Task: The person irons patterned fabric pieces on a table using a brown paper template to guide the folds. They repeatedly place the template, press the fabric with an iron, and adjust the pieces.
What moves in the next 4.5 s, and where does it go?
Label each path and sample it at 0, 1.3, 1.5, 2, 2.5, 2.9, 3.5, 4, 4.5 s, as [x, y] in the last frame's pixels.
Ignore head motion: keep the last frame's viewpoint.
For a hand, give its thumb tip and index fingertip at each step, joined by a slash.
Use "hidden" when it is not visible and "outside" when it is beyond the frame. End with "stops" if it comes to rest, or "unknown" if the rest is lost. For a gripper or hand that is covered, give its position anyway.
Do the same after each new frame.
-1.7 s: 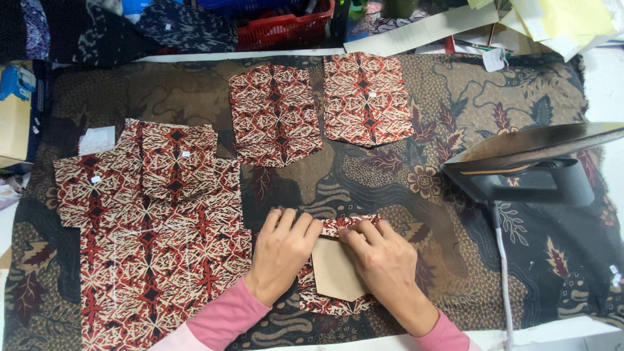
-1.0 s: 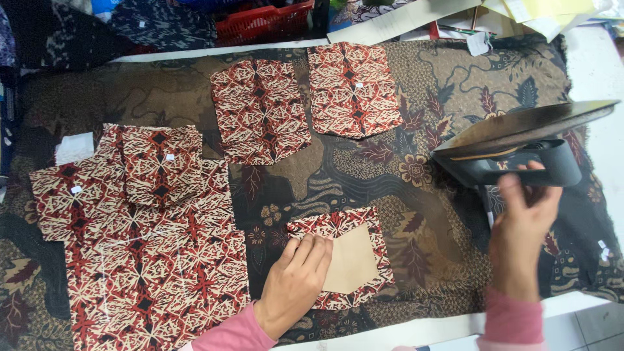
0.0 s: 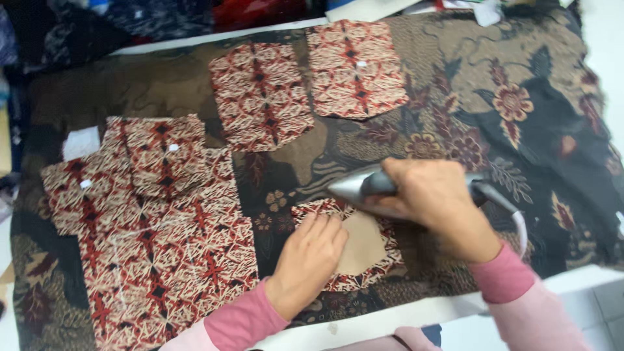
grey clothes iron: [405, 193] [513, 127] [513, 127] [502, 122] [428, 228] [446, 272] [393, 185] [394, 190] [394, 190]
brown paper pocket template: [359, 244] [363, 252] [364, 251] [364, 248] [363, 252] [357, 251] [337, 238] stops
red patterned fabric pocket piece: [347, 246] [343, 244] [345, 243] [349, 246] [347, 247] [342, 247] [336, 242] stops
left hand: [334, 248]/[340, 231] [353, 266]/[379, 206] [355, 264]/[376, 202] [355, 266]/[368, 207] [354, 263]/[369, 199] [350, 266]/[367, 203] [370, 301]/[366, 274] [371, 289]/[371, 265] [367, 276]/[366, 269]
right hand: [370, 198]/[393, 178] [372, 242]/[375, 217] [377, 277]/[383, 242] [515, 144]/[530, 124] [401, 226]/[433, 222] [418, 286]/[443, 269] [369, 202]/[378, 163] [382, 281]/[378, 262] [383, 272]/[376, 259]

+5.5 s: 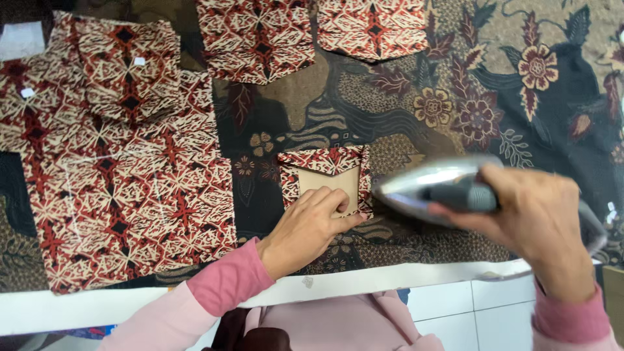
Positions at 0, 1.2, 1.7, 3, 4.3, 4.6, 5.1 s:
grey clothes iron: [463, 193] [421, 226] [381, 228] [520, 96] [524, 107] [484, 152] [376, 205]
brown paper pocket template: [330, 185] [336, 195] [342, 192] [332, 163] [332, 159] [329, 163] [327, 163]
red patterned fabric pocket piece: [327, 183] [325, 191] [338, 185] [329, 167] [329, 162] [330, 167] [325, 166]
left hand: [333, 227]/[364, 218] [330, 227]/[325, 212] [329, 183]/[328, 165] [308, 216]/[315, 200] [298, 206]/[335, 197] [297, 209]/[334, 199] [291, 206]/[322, 178]
right hand: [434, 205]/[474, 186] [398, 253]/[424, 231] [351, 255]/[378, 239] [371, 202]/[363, 183] [508, 132]/[546, 131] [473, 172]/[504, 156] [371, 239]/[384, 205]

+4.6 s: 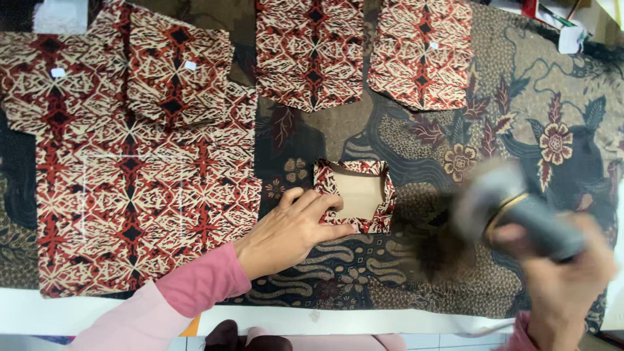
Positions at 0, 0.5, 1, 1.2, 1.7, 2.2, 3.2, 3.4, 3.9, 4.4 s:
grey clothes iron: [512, 213] [393, 242] [372, 234] [445, 222] [576, 180] stops
brown paper pocket template: [355, 193] [355, 194] [350, 185] [354, 193] [368, 226] [360, 221] [271, 151] stops
red patterned fabric pocket piece: [355, 197] [353, 196] [347, 189] [349, 192] [366, 229] [360, 222] [361, 239] [358, 236] [368, 235] [365, 236]
left hand: [313, 232]/[353, 229] [308, 229]/[347, 208] [283, 192]/[293, 157] [325, 200]/[310, 156] [353, 200]/[366, 179] [349, 186]/[348, 169] [332, 196]/[343, 190] [327, 202]/[335, 197] [358, 207]/[362, 201] [381, 218]/[403, 198]
right hand: [495, 228]/[527, 220] [382, 274]/[400, 243] [346, 258]/[370, 237] [449, 237]/[460, 219] [474, 216]/[491, 218] [397, 247]/[408, 218] [372, 218]/[371, 198] [373, 228]/[368, 200] [410, 224]/[416, 205] [415, 222]/[418, 208]

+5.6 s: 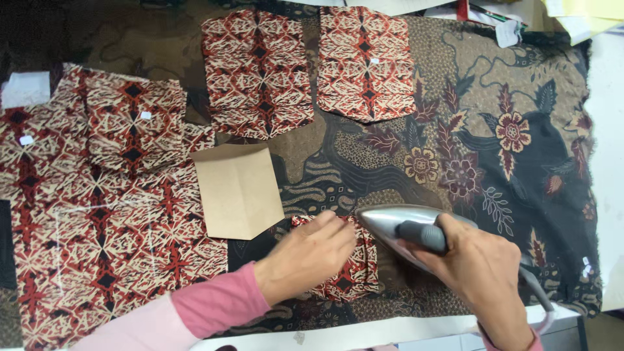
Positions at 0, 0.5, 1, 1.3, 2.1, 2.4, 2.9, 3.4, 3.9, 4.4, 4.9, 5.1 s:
grey clothes iron: [429, 239] [394, 226] [398, 217] [403, 215] [372, 208] [467, 146] [495, 132] [473, 132] stops
red patterned fabric pocket piece: [338, 259] [342, 257] [349, 258] [347, 257] [347, 255] [339, 248] [347, 254] [320, 277] [272, 254] [229, 210] [143, 94] [148, 96]
left hand: [339, 252]/[349, 236] [285, 257]/[293, 235] [304, 263]/[316, 228] [322, 273]/[320, 230] [354, 282]/[365, 267] [368, 250]/[367, 242] [396, 232]/[399, 222] [313, 266]/[317, 255] [242, 248]/[224, 214] [170, 230]/[155, 187] [60, 52]/[68, 47] [84, 50]/[84, 50]
right hand: [407, 245]/[439, 237] [373, 247]/[400, 227] [373, 238]/[403, 220] [381, 232]/[416, 220] [349, 228]/[375, 212] [481, 152]/[487, 150] [518, 199]/[524, 188] [434, 216]/[440, 205] [299, 233]/[317, 217] [273, 192]/[267, 175] [146, 58]/[160, 58] [145, 77]/[168, 44]

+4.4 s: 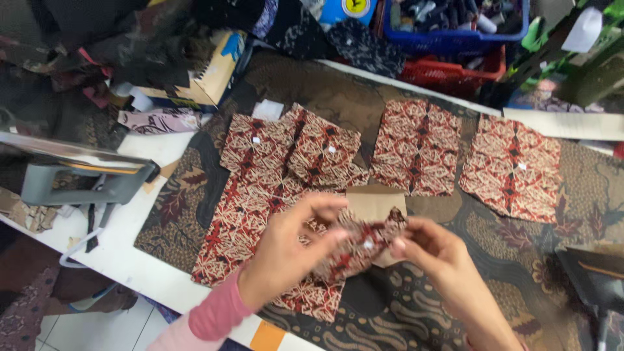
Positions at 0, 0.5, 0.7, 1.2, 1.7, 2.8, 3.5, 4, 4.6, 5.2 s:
brown paper pocket template: [375, 208] [375, 208] [375, 208] [375, 208] [375, 208] [375, 226] [379, 231] [386, 232] [437, 265] [449, 310]
red patterned fabric pocket piece: [359, 246] [319, 147] [319, 149] [319, 150] [323, 159] stops
red patterned fabric pocket piece: [512, 169] [512, 169] [512, 169] [512, 169] [512, 169] [508, 170] [515, 177] [509, 258] [477, 311] [469, 300]
left hand: [340, 238]/[342, 205] [296, 112]/[298, 111] [301, 114]/[299, 114] [304, 118]/[300, 116] [324, 141]/[334, 130] [397, 260]/[412, 227] [395, 273]/[394, 250] [382, 275]/[399, 247] [432, 323]/[452, 300] [419, 315]/[432, 264]
right hand: [400, 244]/[395, 230] [341, 127]/[344, 129] [335, 137]/[351, 122] [342, 151]/[351, 120] [343, 150]/[345, 128] [500, 210]/[497, 198] [539, 175]/[535, 174] [496, 341]/[520, 292] outside [486, 316]/[497, 276]

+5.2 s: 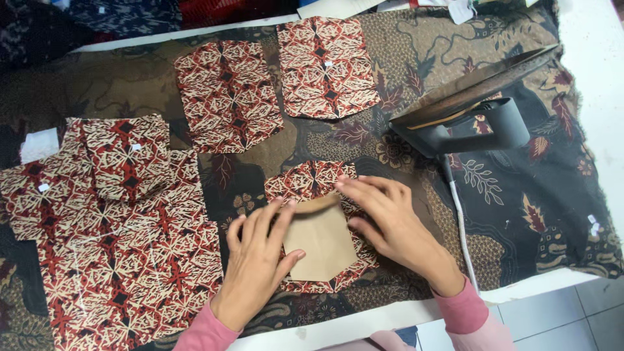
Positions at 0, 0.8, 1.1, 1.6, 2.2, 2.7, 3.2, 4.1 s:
brown paper pocket template: [319, 238] [321, 242] [323, 242] [325, 243] [323, 243] [321, 243] [323, 243] [327, 249]
red patterned fabric pocket piece: [319, 227] [319, 225] [320, 225] [318, 222] [318, 217] [318, 215] [317, 213] [315, 218]
left hand: [301, 255]/[288, 205] [300, 281]/[294, 216] [302, 280]/[291, 216] [303, 284]/[290, 217] [303, 284]/[290, 219] [304, 284]/[290, 217] [304, 283]/[289, 216] [306, 288]/[289, 223]
right hand: [350, 224]/[342, 186] [349, 252]/[346, 207] [350, 252]/[346, 205] [349, 253]/[346, 205] [348, 251]/[345, 203] [348, 251]/[345, 203] [348, 250]/[345, 202] [351, 255]/[347, 209]

